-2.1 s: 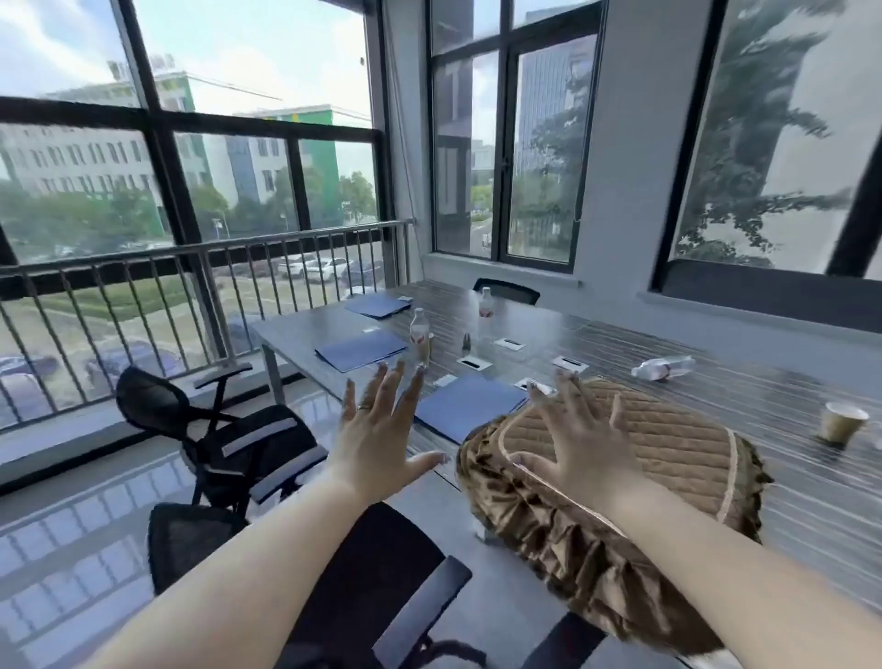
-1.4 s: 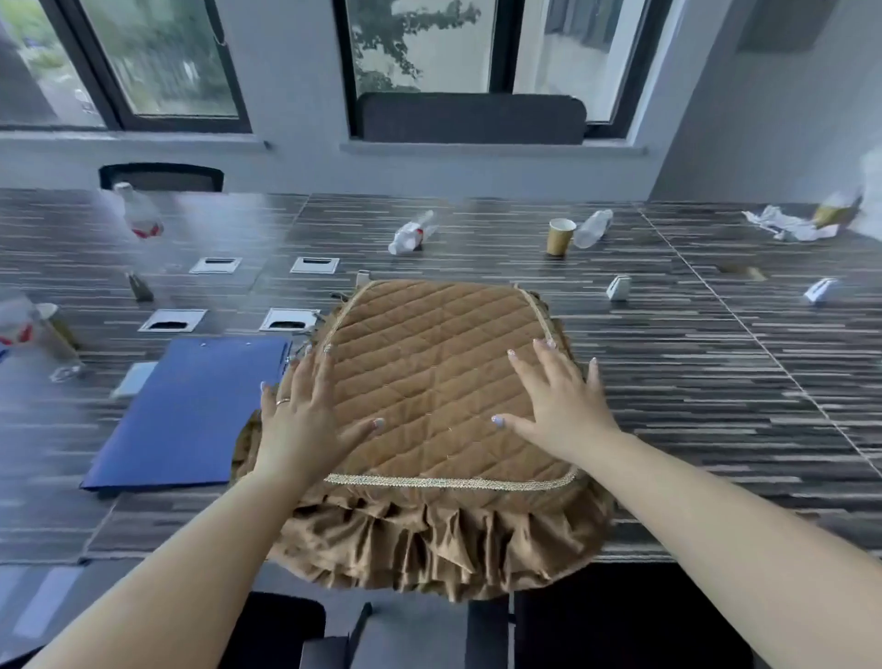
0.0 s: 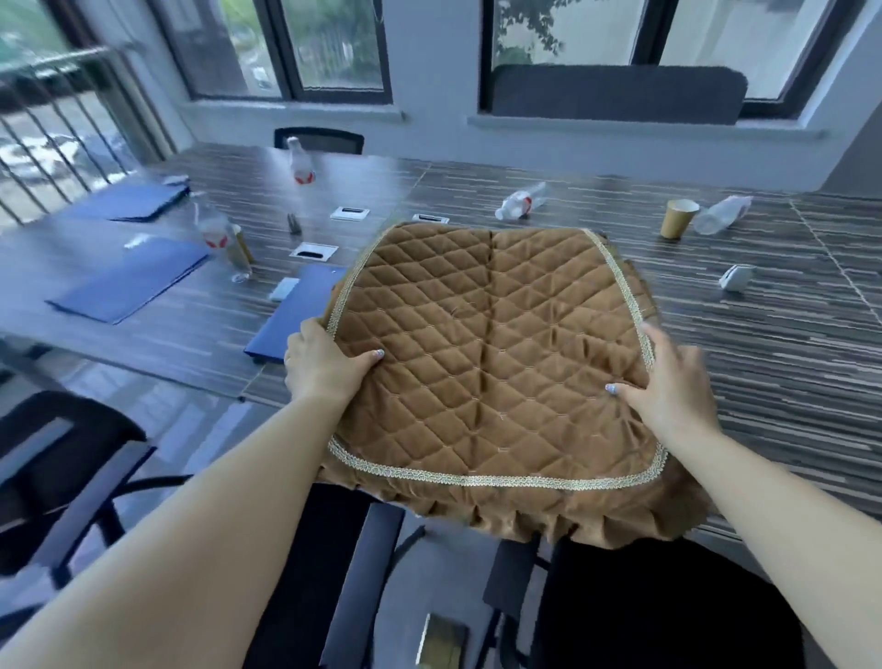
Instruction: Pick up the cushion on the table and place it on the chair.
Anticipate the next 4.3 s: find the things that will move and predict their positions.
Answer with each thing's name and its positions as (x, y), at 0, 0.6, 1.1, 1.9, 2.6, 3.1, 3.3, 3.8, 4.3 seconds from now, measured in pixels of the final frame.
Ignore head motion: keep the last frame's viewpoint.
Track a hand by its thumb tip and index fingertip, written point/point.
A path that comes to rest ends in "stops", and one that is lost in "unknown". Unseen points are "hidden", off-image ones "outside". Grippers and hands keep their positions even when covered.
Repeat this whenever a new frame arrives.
brown quilted ruffled cushion: (489, 356) (91, 468) outside outside outside outside outside outside outside
left hand: (382, 348)/(318, 326) outside unknown
right hand: (607, 385)/(646, 323) (297, 434)/(313, 334) outside outside outside outside outside outside outside

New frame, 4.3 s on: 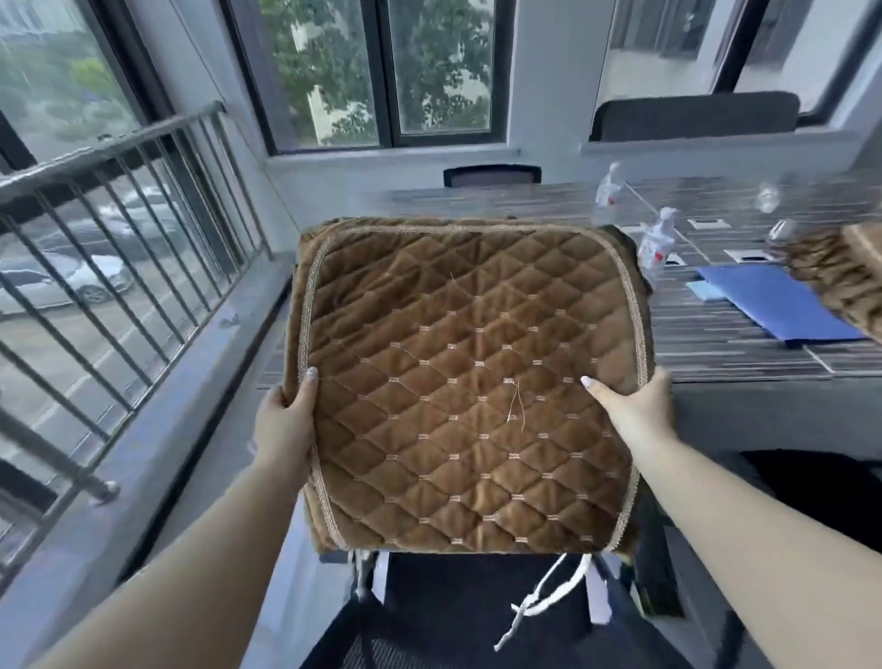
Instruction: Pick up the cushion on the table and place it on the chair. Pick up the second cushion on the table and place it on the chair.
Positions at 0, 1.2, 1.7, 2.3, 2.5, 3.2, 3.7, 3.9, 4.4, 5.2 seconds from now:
brown quilted ruffled cushion: (475, 386) (495, 522) (495, 536) (489, 540) (489, 543) (487, 540) (496, 535) stops
left hand: (317, 361)/(321, 378) (422, 504)/(403, 508) (419, 542)/(393, 544) (456, 539)/(451, 485) (459, 543)/(454, 490) (462, 597)/(457, 538) (500, 532)/(486, 510) (532, 498)/(520, 483) (792, 456)/(762, 433) outside
right hand: (583, 376)/(643, 366) (560, 499)/(587, 493) (566, 548)/(596, 541) (503, 528)/(511, 487) (496, 536)/(500, 489) (500, 605)/(504, 546) (515, 517)/(525, 498) (543, 484)/(556, 464) (799, 460)/(813, 432) outside

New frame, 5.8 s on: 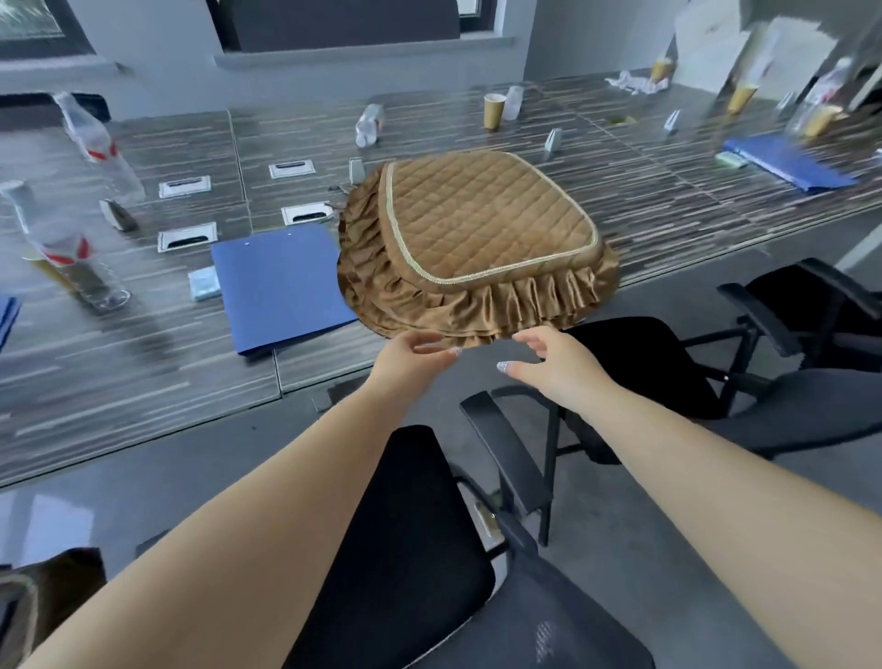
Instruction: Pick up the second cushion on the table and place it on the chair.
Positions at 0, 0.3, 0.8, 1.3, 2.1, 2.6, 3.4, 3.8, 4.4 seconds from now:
brown quilted ruffled cushion: (482, 221) (482, 221) (482, 221) (491, 219) (413, 290) (262, 335) (182, 475) (179, 325) (303, 550)
left hand: (460, 345)/(445, 335) (485, 274)/(467, 273) (449, 243)/(414, 242) (439, 248)/(386, 226) (321, 366)/(214, 331) (161, 507)/outside outside outside (53, 610)/(54, 622)
right hand: (499, 363)/(513, 332) (538, 287)/(543, 270) (551, 220)/(562, 204) (556, 222)/(584, 188) (528, 272)/(548, 257) (400, 248)/(415, 206) (198, 293)/(122, 132) (370, 309)/(464, 281) (427, 451)/(480, 429)

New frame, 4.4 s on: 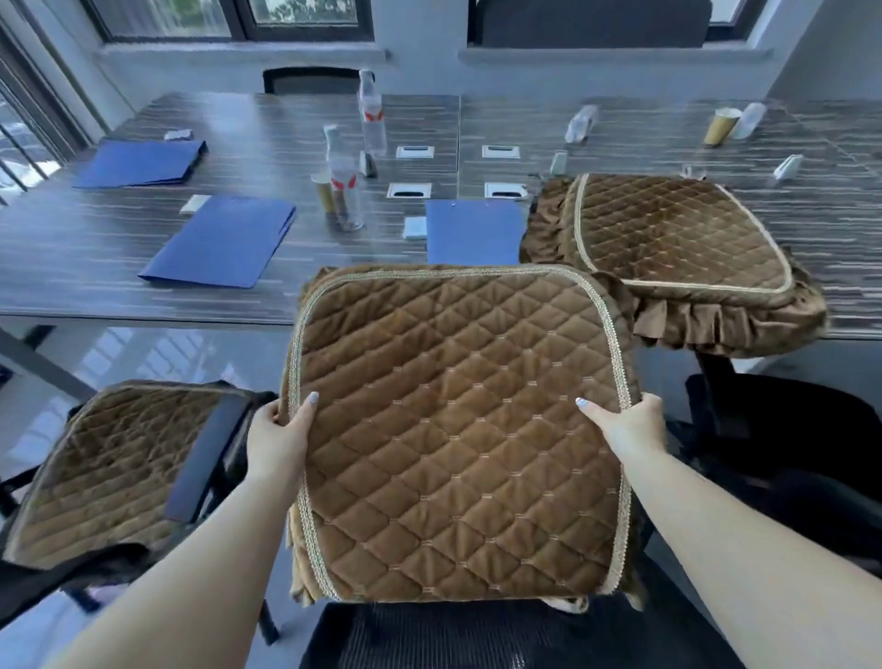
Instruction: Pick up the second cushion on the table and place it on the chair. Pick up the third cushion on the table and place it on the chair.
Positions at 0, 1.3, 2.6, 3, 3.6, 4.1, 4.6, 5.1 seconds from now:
brown quilted ruffled cushion: (462, 430) (480, 489) (476, 491) (474, 488) (475, 477) stops
left hand: (319, 390)/(308, 403) (408, 488)/(384, 476) (458, 518)/(445, 468) (456, 526)/(446, 477) (498, 481)/(490, 457) (660, 383)/(646, 360) (813, 345)/(779, 326) (733, 266)/(707, 257)
right hand: (579, 399)/(631, 403) (558, 489)/(585, 479) (491, 517)/(494, 469) (488, 536)/(490, 485) (539, 471)/(537, 447) (720, 378)/(712, 356) outside/(861, 320) (812, 272)/(797, 260)

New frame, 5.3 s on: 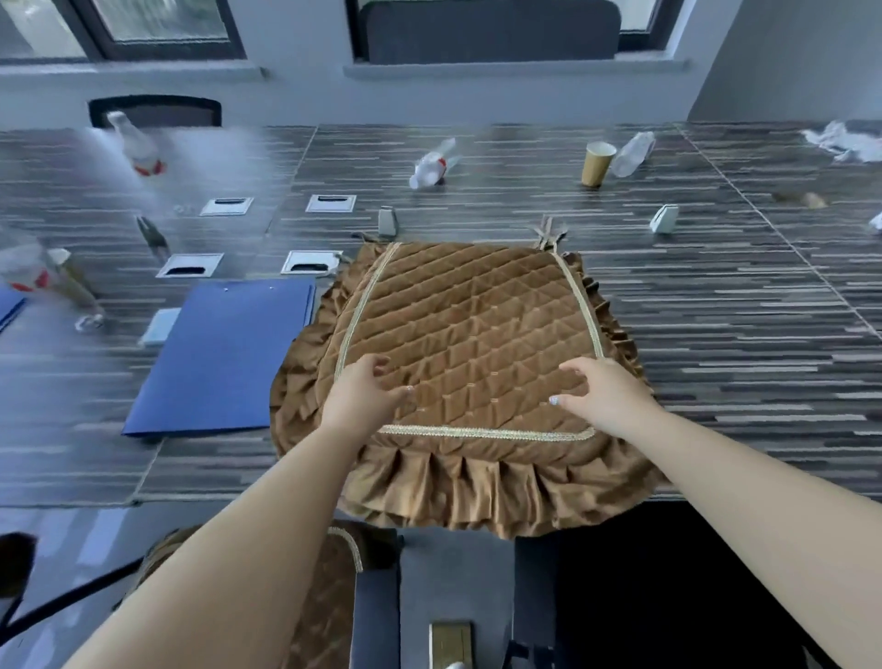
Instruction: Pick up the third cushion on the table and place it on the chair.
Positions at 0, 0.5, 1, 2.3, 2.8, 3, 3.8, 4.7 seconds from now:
brown quilted ruffled cushion: (471, 345) (467, 343) (492, 355) outside outside outside outside outside
left hand: (413, 385)/(387, 359) (379, 350)/(335, 328) (383, 361)/(326, 321) outside outside outside outside outside
right hand: (547, 396)/(559, 365) (541, 368)/(589, 330) (587, 369)/(649, 323) outside outside outside outside outside

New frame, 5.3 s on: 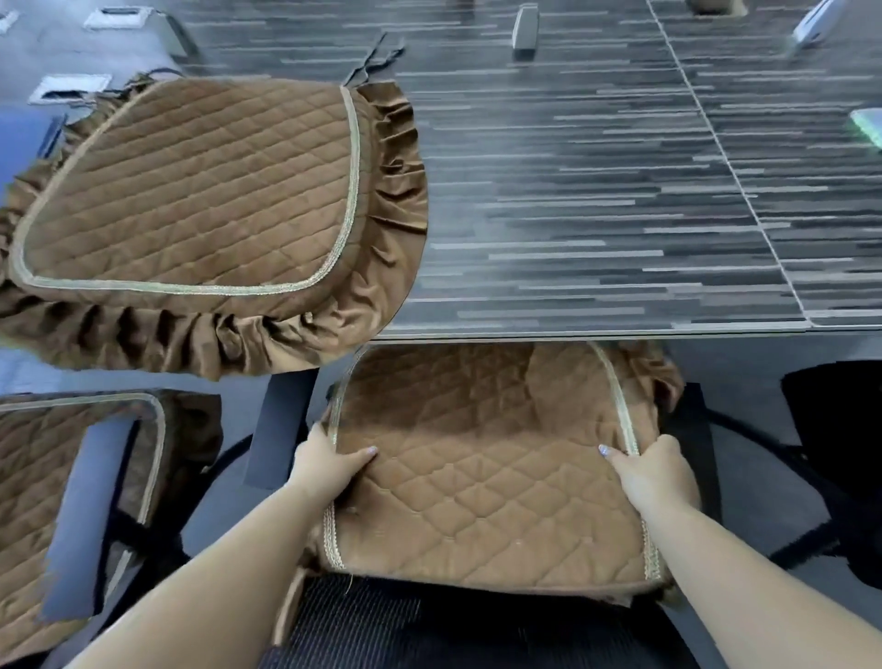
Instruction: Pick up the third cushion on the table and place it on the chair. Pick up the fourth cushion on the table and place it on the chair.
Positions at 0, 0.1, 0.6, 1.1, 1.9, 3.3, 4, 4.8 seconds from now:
brown quilted ruffled cushion: (485, 462) (485, 448) (482, 434) (480, 448) (481, 441) (435, 410) stops
left hand: (378, 446)/(325, 423) (386, 431)/(344, 413) (399, 470)/(358, 438) (396, 482)/(356, 443) (464, 446)/(455, 390) (450, 436)/(425, 418) (24, 302)/(28, 313) (78, 196)/(54, 188)
right hand: (606, 443)/(648, 458) (592, 431)/(630, 444) (566, 481)/(605, 473) (566, 511)/(601, 509) (490, 441)/(508, 392) (490, 433)/(494, 408) (316, 276)/(335, 250) (304, 211)/(359, 187)

